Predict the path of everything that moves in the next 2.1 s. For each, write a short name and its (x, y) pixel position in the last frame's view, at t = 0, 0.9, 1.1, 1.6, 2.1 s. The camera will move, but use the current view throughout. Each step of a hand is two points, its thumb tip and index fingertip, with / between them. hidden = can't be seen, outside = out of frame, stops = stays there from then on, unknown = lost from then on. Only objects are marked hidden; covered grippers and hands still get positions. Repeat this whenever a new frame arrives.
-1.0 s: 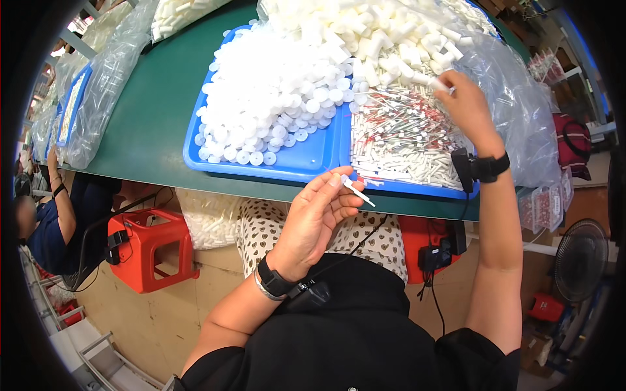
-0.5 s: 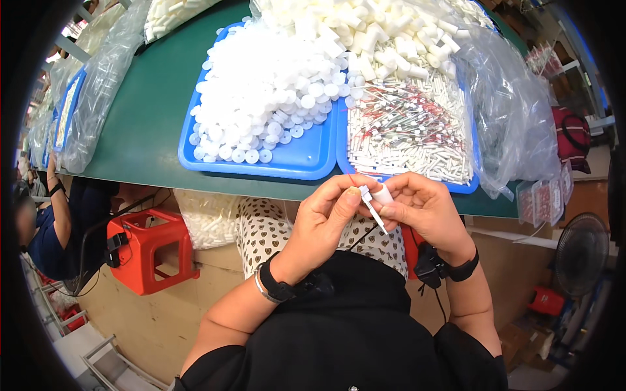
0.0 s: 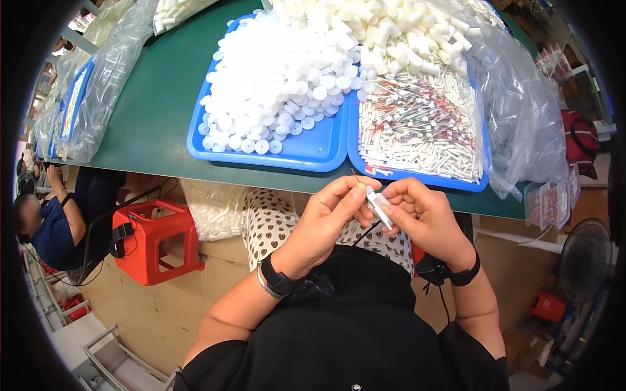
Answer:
white foam sleeve: (381, 201) (378, 209) (372, 201) (370, 194) (378, 213)
left hand: (360, 188)/(377, 188) (367, 189)/(379, 194) (361, 178)/(378, 190) (370, 190)/(377, 184) (384, 225)/(402, 189)
right hand: (389, 203)/(383, 199) (493, 147)/(499, 140) (496, 144)/(502, 140) (396, 214)/(398, 191) (385, 219)/(378, 204)

